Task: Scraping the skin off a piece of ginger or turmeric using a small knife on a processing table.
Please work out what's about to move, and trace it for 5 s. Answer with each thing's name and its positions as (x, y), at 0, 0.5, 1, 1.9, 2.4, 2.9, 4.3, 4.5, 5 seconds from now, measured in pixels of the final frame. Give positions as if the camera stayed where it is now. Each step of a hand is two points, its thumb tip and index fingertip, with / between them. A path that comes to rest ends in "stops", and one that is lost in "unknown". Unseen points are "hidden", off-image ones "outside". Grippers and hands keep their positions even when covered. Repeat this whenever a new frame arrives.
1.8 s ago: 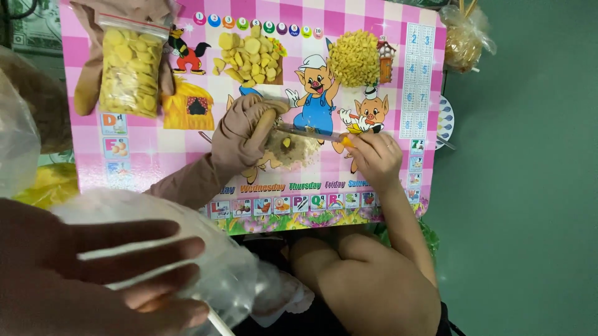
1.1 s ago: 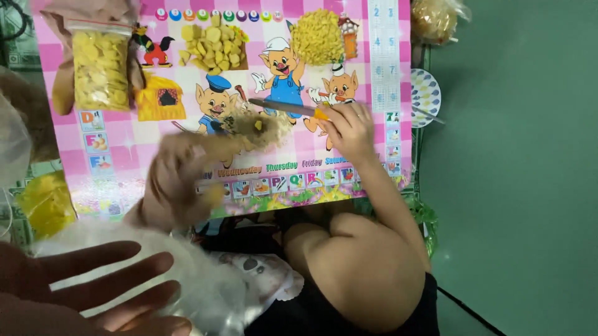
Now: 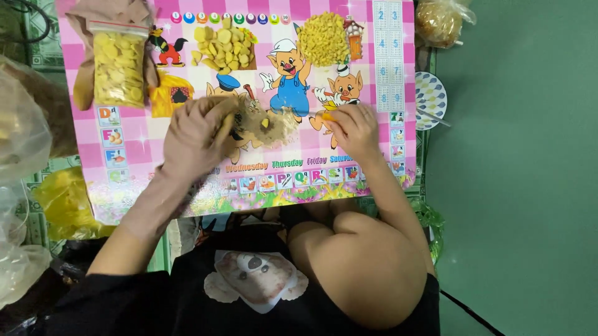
small knife with orange handle: (318, 115) (321, 119) (317, 119) (314, 121) (320, 122) (319, 120) (307, 116) (309, 123) (318, 114)
left hand: (230, 118)/(234, 107) (260, 91)/(265, 78) (262, 98)/(267, 86) (271, 106)/(273, 88) (263, 107)/(274, 94) (269, 96)/(272, 83) (262, 95)/(254, 71) (264, 93)/(252, 67) (263, 89)/(256, 72)
right hand: (325, 118)/(330, 114) (323, 117)/(320, 117) (324, 119)/(316, 116) (321, 123)/(317, 113) (335, 123)/(328, 119) (333, 119)/(324, 116) stops

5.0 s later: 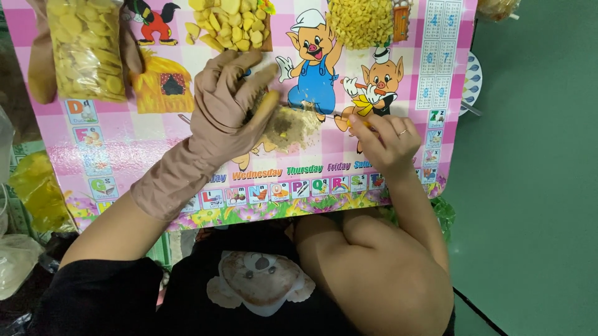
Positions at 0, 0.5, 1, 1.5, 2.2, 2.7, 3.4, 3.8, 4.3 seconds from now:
small knife with orange handle: (346, 116) (361, 119) (352, 115) (385, 101) (354, 124) (344, 123) stops
left hand: (281, 87)/(273, 67) (271, 114)/(271, 116) (296, 132)/(313, 98) (274, 104)/(297, 82) (267, 105)/(270, 72) (271, 108)/(255, 68) (286, 102)/(286, 80) (268, 93)/(278, 83) (295, 123)/(289, 87)
right hand: (345, 115)/(351, 117) (373, 127)/(378, 118) (363, 122)/(365, 109) (392, 113)/(400, 101) (354, 128)/(369, 116) (345, 133)/(356, 117) (340, 133)/(351, 117) (347, 131)/(359, 114) (343, 133)/(357, 117)

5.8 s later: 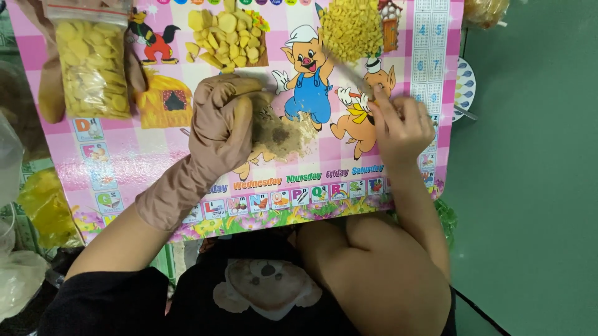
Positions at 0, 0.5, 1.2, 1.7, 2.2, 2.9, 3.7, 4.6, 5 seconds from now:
small knife with orange handle: (364, 87) (391, 67) (384, 82) (387, 83) (387, 92) (354, 124) (344, 137) (349, 129) (352, 124)
small yellow ginger slice: hidden hidden hidden (243, 100) (268, 135) (272, 133) (270, 133) (284, 129) (284, 125)
left hand: (236, 111)/(244, 107) (223, 110)/(234, 103) (214, 64)/(207, 52) (226, 74)/(226, 61) (254, 139)/(249, 132) (253, 138)/(257, 122) (272, 123)/(258, 124) (282, 133)/(272, 120) (272, 119)/(270, 120)
right hand: (368, 102)/(376, 89) (395, 63)/(388, 64) (391, 80)/(382, 72) (391, 81)/(384, 73) (381, 93)/(373, 88) (356, 124)/(349, 117) (340, 140)/(356, 135) (342, 129)/(336, 121) (348, 128)/(346, 113)

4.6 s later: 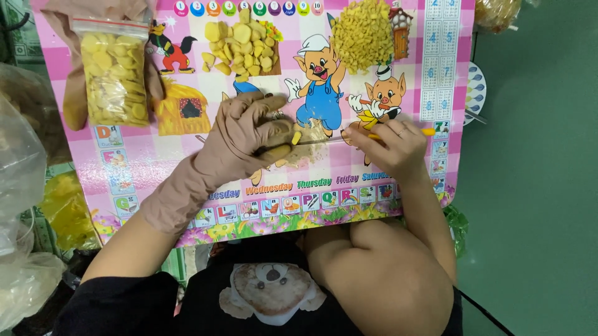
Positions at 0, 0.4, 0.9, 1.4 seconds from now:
left hand: (294, 141)/(285, 129) (285, 128)/(282, 129) (278, 135)/(297, 118) (273, 155)/(292, 133)
right hand: (353, 137)/(346, 129) (358, 136)/(356, 122) (345, 139)/(354, 133) (345, 143)/(355, 136)

